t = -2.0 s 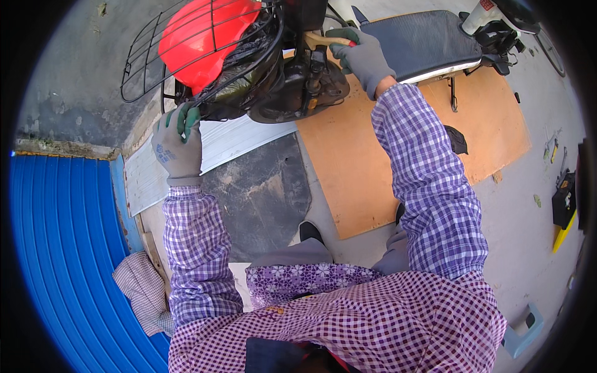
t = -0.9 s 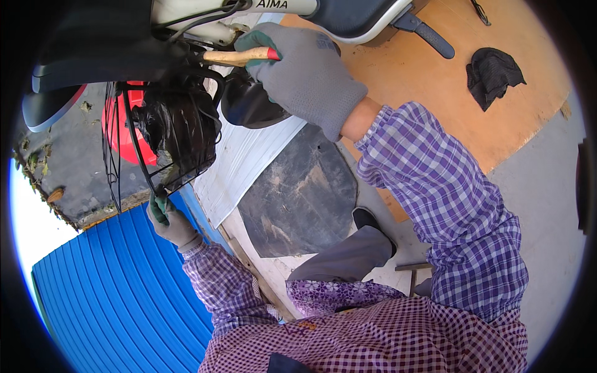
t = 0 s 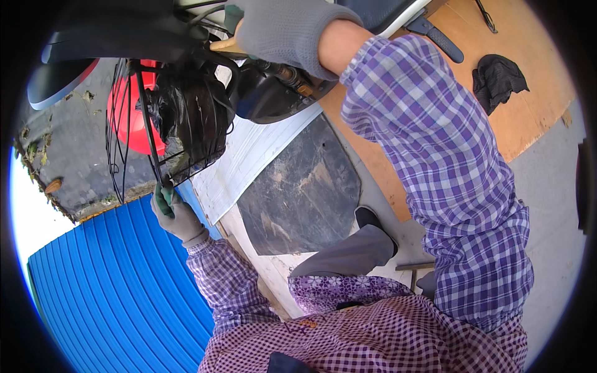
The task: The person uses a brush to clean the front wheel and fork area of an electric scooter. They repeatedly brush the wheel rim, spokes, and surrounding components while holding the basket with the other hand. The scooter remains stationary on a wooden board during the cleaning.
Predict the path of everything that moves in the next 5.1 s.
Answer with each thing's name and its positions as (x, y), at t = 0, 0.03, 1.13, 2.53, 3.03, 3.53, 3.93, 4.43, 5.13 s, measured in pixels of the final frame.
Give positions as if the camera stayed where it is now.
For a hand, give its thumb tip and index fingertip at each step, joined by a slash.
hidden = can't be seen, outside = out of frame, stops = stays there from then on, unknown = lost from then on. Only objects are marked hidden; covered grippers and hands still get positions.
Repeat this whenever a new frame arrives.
wooden paintbrush with red handle tip: (222, 46) (219, 45) (247, 43) (226, 35) (246, 38) (226, 42) (236, 44) (234, 45) (240, 47)
right hand: (236, 39)/(247, 31) (236, 42)/(242, 34) (265, 54)/(260, 39) (251, 16)/(247, 15) (266, 32)/(261, 23) (251, 53)/(246, 34) (253, 58)/(250, 37) (248, 51)/(253, 35) (257, 52)/(254, 31)

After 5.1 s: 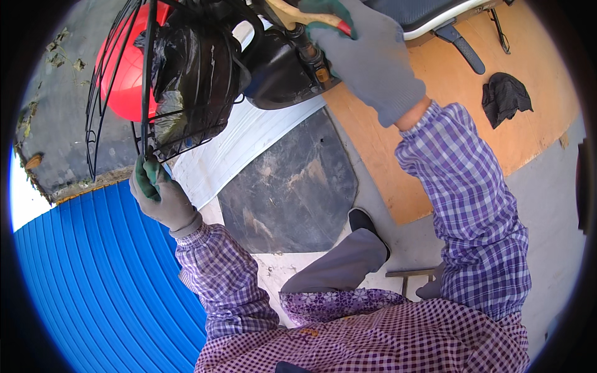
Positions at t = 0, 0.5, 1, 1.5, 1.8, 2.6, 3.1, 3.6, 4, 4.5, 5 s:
wooden paintbrush with red handle tip: (295, 16) (297, 47) (276, 43) (276, 71) (281, 70) (267, 75) (285, 82) (250, 104) (263, 67) (251, 68) (256, 67)
left hand: (151, 161)/(144, 155) (164, 152)/(154, 146) (173, 141)/(162, 137) (171, 144)/(162, 139) (167, 149)/(159, 143) (157, 160)/(151, 156) (150, 169)/(144, 162) (146, 175)/(138, 170) (149, 176)/(136, 170) (149, 179)/(132, 173) (148, 181)/(131, 174)
right hand: (314, 25)/(312, 5) (323, 64)/(319, 39) (303, 68)/(297, 39) (293, 91)/(296, 69) (294, 95)/(297, 71) (288, 89)/(289, 72) (319, 96)/(312, 89) (282, 109)/(275, 102) (290, 85)/(284, 78) (259, 88)/(259, 69) (263, 85)/(264, 64)

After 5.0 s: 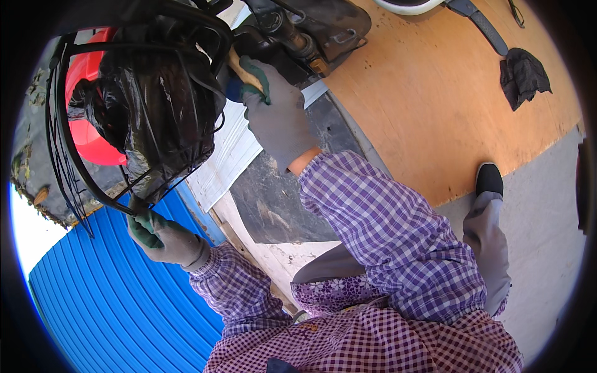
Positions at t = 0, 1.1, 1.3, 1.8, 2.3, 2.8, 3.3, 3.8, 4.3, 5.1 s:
wooden paintbrush with red handle tip: (238, 67) (249, 52) (249, 57) (242, 70) (235, 66) (235, 72) (232, 92) (233, 104) (229, 97) (332, 95)
left hand: (146, 218)/(131, 208) (147, 216)/(134, 208) (144, 214)/(135, 207) (146, 214)/(137, 206) (145, 217)/(137, 208) (146, 217)/(138, 209) (153, 222)/(136, 214) (148, 229)/(136, 219) (149, 226)/(137, 219) (182, 191)/(164, 186)
right hand: (250, 87)/(246, 62) (256, 81)/(258, 53) (261, 87)/(261, 61) (257, 92)/(255, 65) (252, 91)/(247, 64) (250, 98)/(246, 71) (241, 117)/(237, 92) (241, 120)/(236, 95) (257, 127)/(243, 103) (352, 117)/(353, 95)

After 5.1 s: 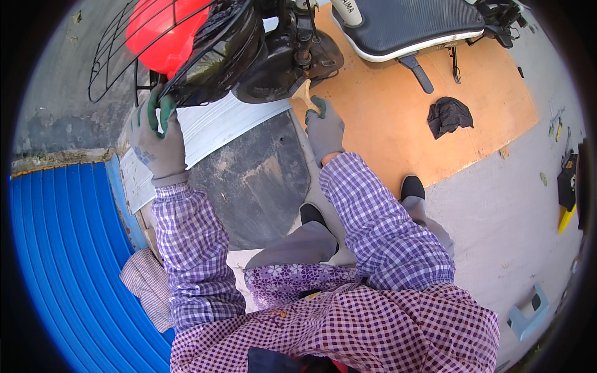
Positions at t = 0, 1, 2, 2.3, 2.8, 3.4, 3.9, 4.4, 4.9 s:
wooden paintbrush with red handle tip: (303, 94) (310, 99) (305, 111) (308, 114) (290, 64) (288, 52) (287, 53) (286, 60) (292, 72)
left hand: (172, 99)/(160, 86) (233, 158)/(230, 153) (263, 148)/(255, 156) (276, 145)/(271, 151) (281, 146)/(272, 150) (299, 167)/(293, 168) (296, 164)/(294, 163) (268, 132)/(257, 141) (238, 119)/(242, 125)
right hand: (313, 113)/(317, 100) (318, 109)/(322, 104) (316, 126)/(321, 117) (320, 128)/(325, 119) (298, 76)/(303, 66) (294, 67)/(300, 57) (293, 69)/(298, 59) (294, 73)/(296, 65) (301, 78)/(304, 71)

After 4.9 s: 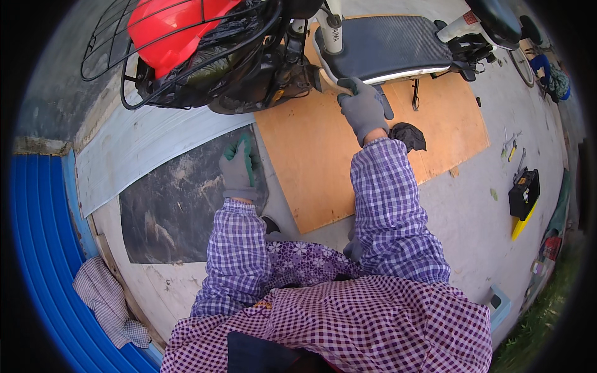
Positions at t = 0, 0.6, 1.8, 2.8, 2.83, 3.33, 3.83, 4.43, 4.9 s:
wooden paintbrush with red handle tip: (326, 81) (311, 86) (280, 101) (266, 99) (263, 105) (298, 103) (332, 117) (339, 82) (326, 73)
left hand: (245, 136)/(248, 142) (252, 141)/(255, 144) (244, 154)/(249, 153) (189, 156)/(192, 148) (187, 158)/(190, 149) (180, 158)/(187, 152) (202, 157)/(205, 167) (230, 173)/(233, 183) (242, 164)/(242, 173)
right hand: (340, 94)/(340, 82) (329, 101)/(326, 95) (286, 113)/(290, 99) (273, 114)/(276, 99) (271, 116)/(273, 101) (311, 118)/(312, 105) (351, 131)/(350, 117) (356, 101)/(355, 88) (340, 84)/(340, 75)

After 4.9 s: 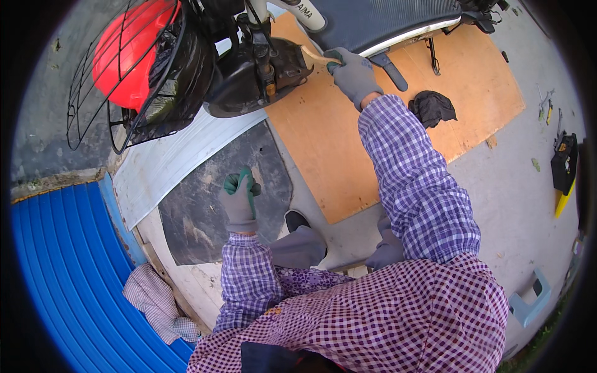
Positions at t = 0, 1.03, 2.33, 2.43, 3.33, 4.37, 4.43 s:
wooden paintbrush with red handle tip: (311, 57) (298, 46) (318, 66) (321, 68) (324, 72) stops
left hand: (245, 170)/(248, 178) (247, 174)/(250, 183) (248, 181)/(250, 189) (247, 181)/(249, 188) (249, 188)/(251, 195) (256, 186)/(256, 195) (257, 186)/(257, 194)
right hand: (328, 64)/(327, 55) (328, 46)/(319, 39) (329, 83)/(329, 70) (332, 82)/(334, 70) (330, 89)/(334, 78) stops

